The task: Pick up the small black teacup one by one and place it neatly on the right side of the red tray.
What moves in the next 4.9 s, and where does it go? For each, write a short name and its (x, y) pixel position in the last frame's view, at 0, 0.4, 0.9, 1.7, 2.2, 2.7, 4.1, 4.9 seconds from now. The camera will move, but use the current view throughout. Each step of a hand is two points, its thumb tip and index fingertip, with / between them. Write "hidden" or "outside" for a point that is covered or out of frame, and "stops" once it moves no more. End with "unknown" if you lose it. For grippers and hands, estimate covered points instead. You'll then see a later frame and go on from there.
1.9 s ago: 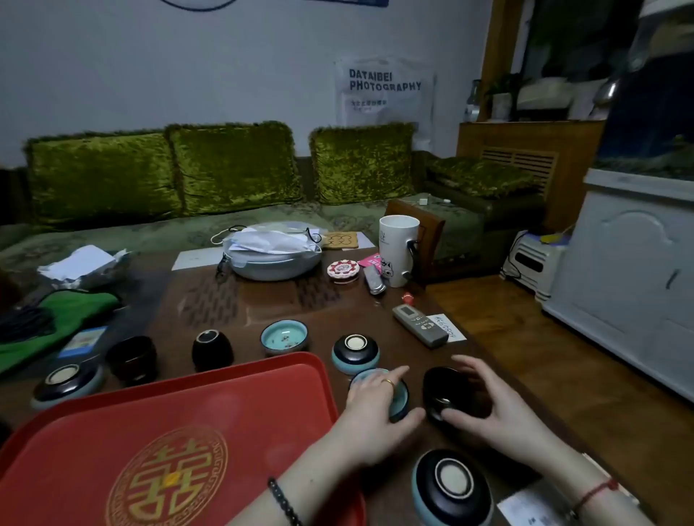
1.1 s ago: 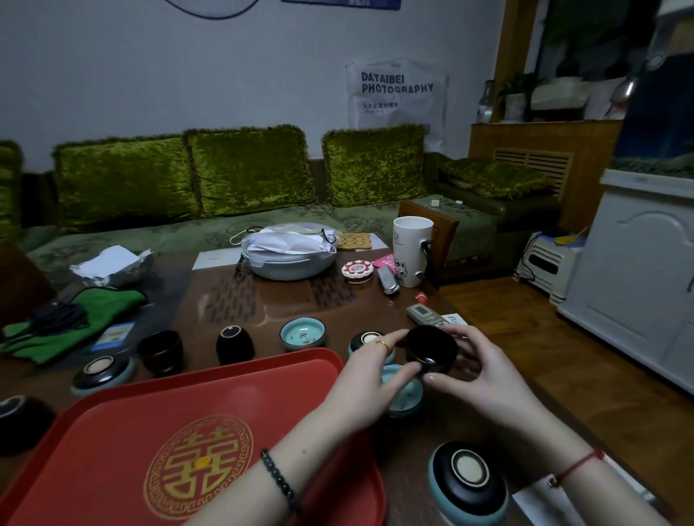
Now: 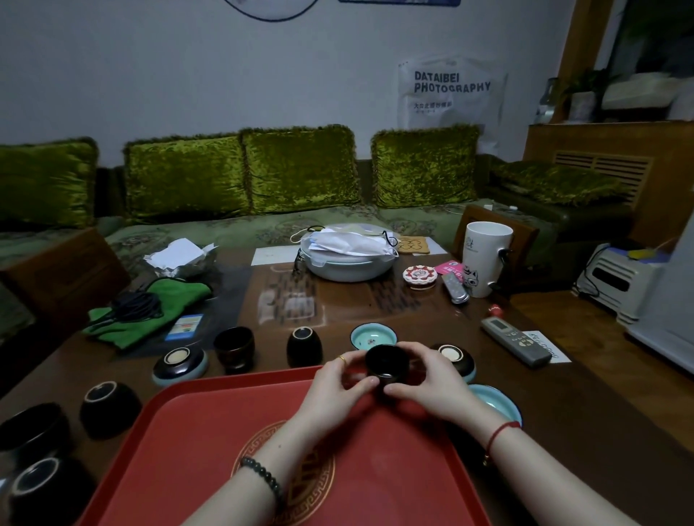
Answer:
small black teacup: (51, 493) (51, 493) (51, 493) (51, 493) (51, 493) (52, 487) (339, 410) (409, 421)
left hand: (378, 380)/(374, 349) (377, 381)/(372, 351) (344, 381)/(333, 339) outside (28, 501)/(24, 441) (50, 512)/(50, 456) (323, 438)/(323, 397) (405, 454)/(397, 402)
right hand: (382, 390)/(392, 343) (381, 392)/(391, 344) (376, 375)/(380, 316) (91, 473)/(107, 381) (47, 511)/(73, 424) outside/(65, 450) (336, 449)/(336, 377) (410, 454)/(416, 387)

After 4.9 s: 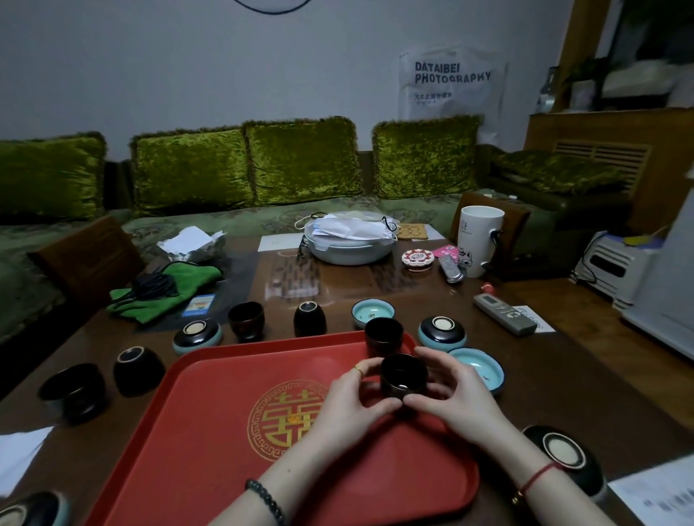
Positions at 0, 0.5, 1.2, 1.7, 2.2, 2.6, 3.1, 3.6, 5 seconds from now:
small black teacup: (309, 319) (309, 319) (309, 319) (309, 319) (309, 319) (309, 317) (310, 308) (315, 300) (419, 419)
left hand: (400, 402)/(393, 360) (399, 394)/(388, 356) (384, 389)/(366, 342) (314, 346)/(299, 309) (300, 325)/(288, 300) (301, 324)/(297, 303) (299, 309)/(298, 292) (305, 293)/(301, 290) (413, 449)/(404, 390)
right hand: (404, 402)/(410, 347) (401, 396)/(410, 344) (395, 380)/(403, 328) (328, 336)/(335, 290) (306, 322)/(316, 292) (306, 325)/(316, 299) (315, 317)/(315, 292) (327, 306)/(317, 289) (425, 459)/(425, 388)

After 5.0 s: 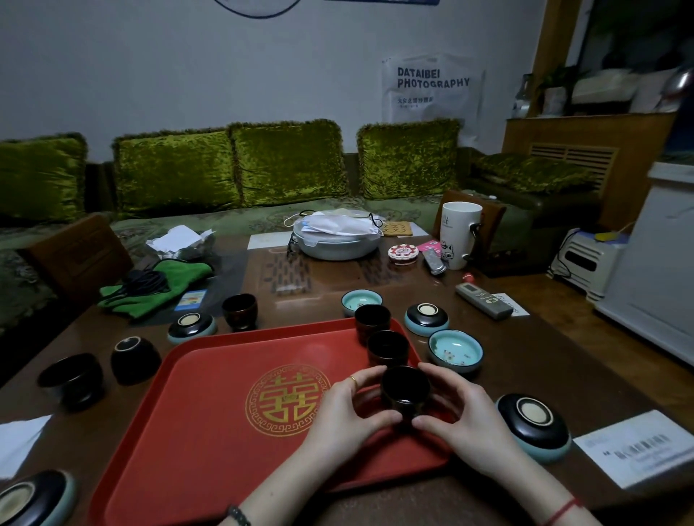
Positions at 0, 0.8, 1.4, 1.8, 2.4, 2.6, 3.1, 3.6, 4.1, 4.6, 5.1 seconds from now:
small black teacup: (240, 311) (240, 311) (240, 311) (240, 311) (241, 311) (245, 301) (291, 282) (325, 307) (331, 327) stops
left hand: (401, 416)/(392, 365) (367, 407)/(357, 353) (236, 335)/(219, 292) (224, 321)/(207, 290) (232, 314)/(227, 297) (235, 307)/(229, 290) (281, 290)/(276, 271) (316, 314)/(311, 294) (325, 332)/(321, 312) (324, 337)/(310, 306) (243, 339)/(228, 304)
right hand: (412, 426)/(411, 363) (399, 399)/(398, 327) (268, 327)/(273, 280) (241, 317)/(253, 280) (242, 318)/(250, 287) (246, 311)/(253, 281) (293, 295)/(294, 269) (327, 320)/(329, 293) (333, 334)/(337, 311) (337, 336)/(337, 295) (275, 333)/(271, 284)

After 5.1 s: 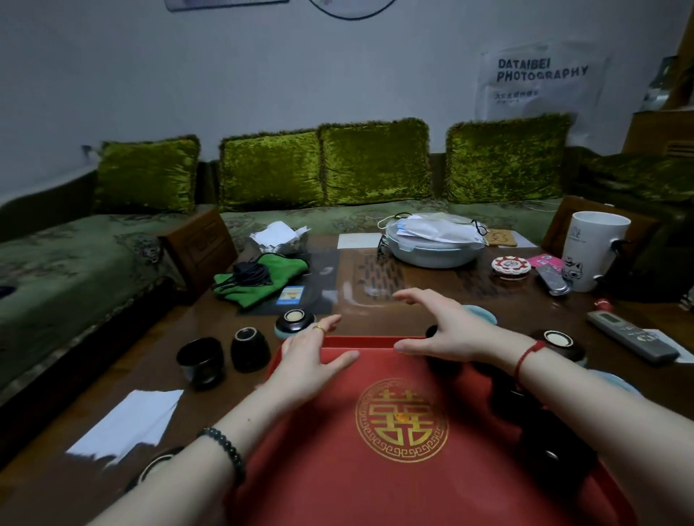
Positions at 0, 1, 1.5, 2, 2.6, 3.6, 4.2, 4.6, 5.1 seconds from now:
small black teacup: (201, 362) (201, 362) (199, 357) (261, 339) (425, 351) (462, 383) stops
left hand: (357, 347)/(341, 307) (203, 373)/(181, 337) (206, 369)/(187, 334) (271, 364)/(254, 316) (427, 375)/(404, 322) (475, 411)/(450, 359) (438, 393)/(413, 345) (312, 354)/(293, 320) (247, 353)/(226, 326)
right hand: (393, 346)/(387, 292) (207, 393)/(215, 341) (208, 373)/(213, 334) (274, 346)/(271, 314) (436, 358)/(422, 319) (476, 390)/(459, 343) (440, 373)/(428, 323) (332, 362)/(328, 312) (258, 360)/(265, 317)

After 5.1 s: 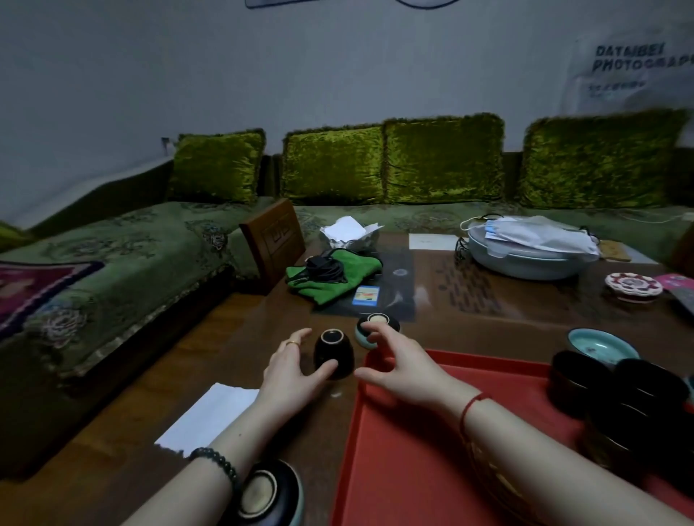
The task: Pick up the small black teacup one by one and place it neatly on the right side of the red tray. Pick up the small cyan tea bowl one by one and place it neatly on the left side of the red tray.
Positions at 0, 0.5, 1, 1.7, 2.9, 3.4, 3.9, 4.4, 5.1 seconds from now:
small black teacup: (333, 352) (332, 350) (351, 337) (522, 411) outside outside stops
left hand: (336, 358)/(311, 325) (336, 365)/(322, 330) (357, 365)/(345, 331) (523, 421)/(512, 390) outside/(673, 494) outside/(658, 463) outside outside outside
right hand: (351, 368)/(357, 319) (335, 353)/(338, 325) (356, 343)/(358, 316) (525, 461)/(549, 386) outside/(658, 445) outside outside outside outside

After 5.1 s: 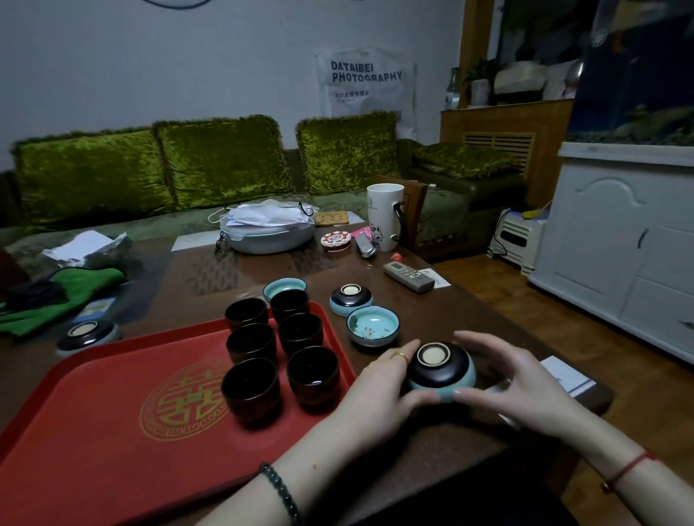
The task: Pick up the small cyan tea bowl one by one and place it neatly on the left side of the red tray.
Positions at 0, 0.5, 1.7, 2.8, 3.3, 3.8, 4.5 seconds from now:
cyan and black tea bowl: (440, 370) (328, 296) (83, 363) (97, 366) stops
left hand: (443, 391)/(423, 331) (341, 328)/(334, 283) (74, 392)/(73, 350) (118, 342)/(99, 297) (291, 305)/(274, 260) (364, 345)/(345, 294) (371, 337)/(357, 296)
right hand: (454, 401)/(447, 333) (334, 340)/(327, 262) (76, 398)/(102, 328) (105, 359)/(126, 291) (298, 299)/(307, 238) (375, 338)/(384, 283) (372, 341)/(377, 286)

